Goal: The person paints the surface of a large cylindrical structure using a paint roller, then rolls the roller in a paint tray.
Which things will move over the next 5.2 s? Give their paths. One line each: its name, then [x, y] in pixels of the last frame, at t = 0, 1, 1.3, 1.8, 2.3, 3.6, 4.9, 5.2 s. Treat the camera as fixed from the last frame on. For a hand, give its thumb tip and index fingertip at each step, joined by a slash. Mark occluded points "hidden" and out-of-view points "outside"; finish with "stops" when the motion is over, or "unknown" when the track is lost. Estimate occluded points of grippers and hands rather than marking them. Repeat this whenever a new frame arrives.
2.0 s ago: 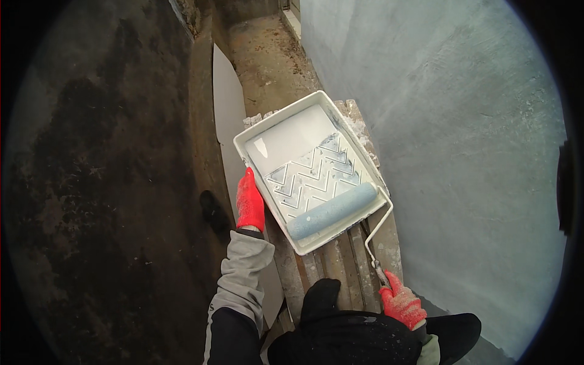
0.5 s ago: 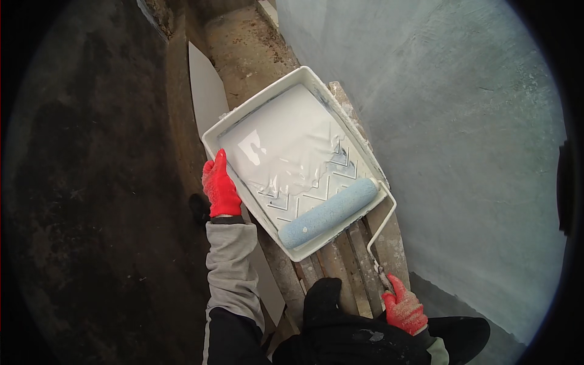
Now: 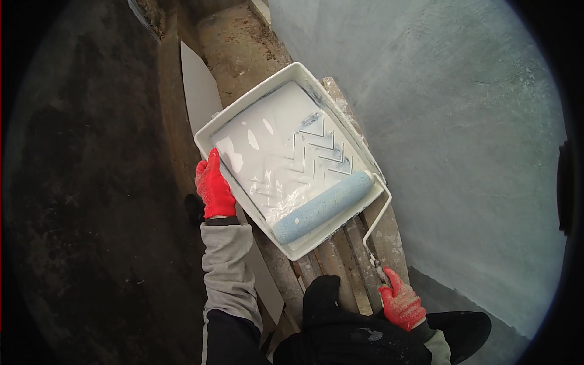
blue paint roller: [322, 207] [321, 205] [324, 209] [283, 154] [305, 181] [316, 197] [269, 137] [265, 131]
left hand: [213, 150]/[214, 159] [219, 144]/[220, 152] [212, 156]/[217, 158] [207, 200]/[206, 190] [245, 222]/[235, 213] [266, 235]/[252, 222] [286, 221]/[254, 213] [288, 221]/[255, 213]
right hand: [383, 290]/[388, 270] [390, 290]/[393, 267] [396, 290]/[395, 263] [366, 229]/[359, 201] [380, 261]/[376, 233] [390, 276]/[388, 248] [336, 216]/[332, 187] [328, 206]/[326, 178]

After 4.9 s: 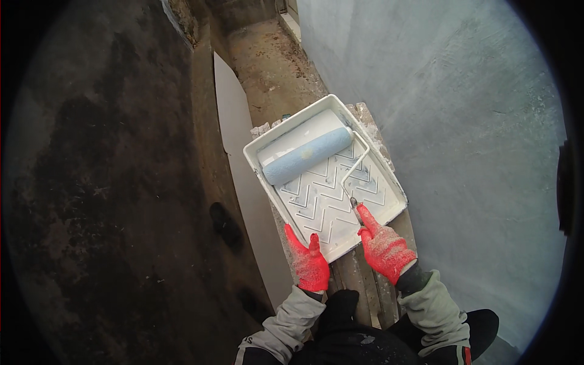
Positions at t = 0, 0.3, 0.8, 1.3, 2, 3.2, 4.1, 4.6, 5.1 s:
blue paint roller: [308, 156] [304, 150] [300, 140] [299, 139] [326, 109] [301, 135] [315, 153] [335, 180] [362, 166]
right hand: [363, 233]/[361, 207] [357, 223]/[356, 198] [346, 213]/[345, 189] [346, 211]/[340, 209] [382, 216]/[390, 183] [346, 220]/[342, 190] [357, 247]/[354, 217] [382, 275]/[381, 244] [425, 298]/[418, 268]

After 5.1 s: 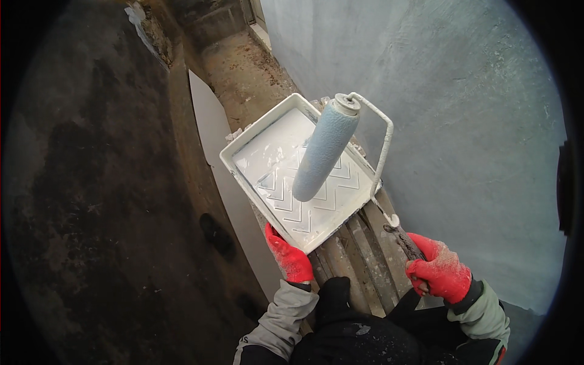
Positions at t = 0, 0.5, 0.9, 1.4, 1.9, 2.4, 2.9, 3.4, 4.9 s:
blue paint roller: [325, 150] [332, 210] [306, 181] [281, 152] [272, 141] [268, 138] [283, 156] [313, 185] [308, 189]
left hand: [275, 237]/[270, 222] [272, 245]/[271, 228] [285, 231]/[273, 220] [293, 225]/[274, 218] [296, 226]/[275, 218] [292, 225]/[274, 217] [286, 227]/[274, 220] [278, 245]/[268, 233] [283, 239]/[273, 226]
right hand: [410, 268]/[399, 240] [414, 275]/[395, 268] [382, 243]/[373, 231] [347, 213]/[340, 201] [328, 201]/[324, 190] [325, 193]/[323, 188] [351, 216]/[347, 220] [400, 245]/[394, 250] [387, 246]/[379, 223]

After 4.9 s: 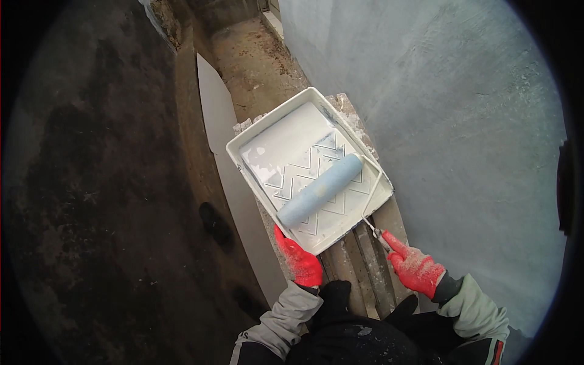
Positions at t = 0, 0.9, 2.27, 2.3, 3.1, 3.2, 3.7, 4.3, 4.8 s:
blue paint roller: [319, 191] [300, 160] [266, 96] [267, 97] [255, 104] [250, 108] [255, 114] [256, 117] [258, 96]
left hand: [290, 240]/[280, 225] [292, 237]/[282, 222] [324, 205]/[334, 205] [327, 205]/[335, 208] [333, 220]/[334, 223] [332, 220]/[334, 222] [330, 220]/[332, 223] [346, 216]/[349, 219] [388, 211]/[388, 214]
right hand: [394, 256]/[388, 232] [368, 231]/[362, 208] [328, 253]/[315, 233] [328, 254]/[315, 233] [322, 257]/[308, 243] [321, 257]/[307, 243] [316, 251]/[305, 235] [335, 250]/[326, 220] [369, 261]/[358, 220]

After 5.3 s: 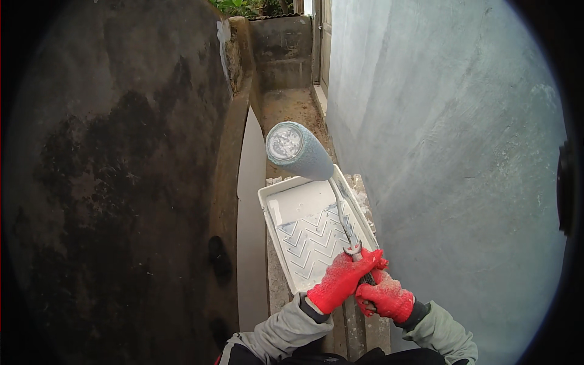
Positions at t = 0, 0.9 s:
left hand: [375, 251]/[379, 260] [355, 238]/[362, 257]
right hand: [358, 292]/[354, 280] [344, 281]/[345, 252]

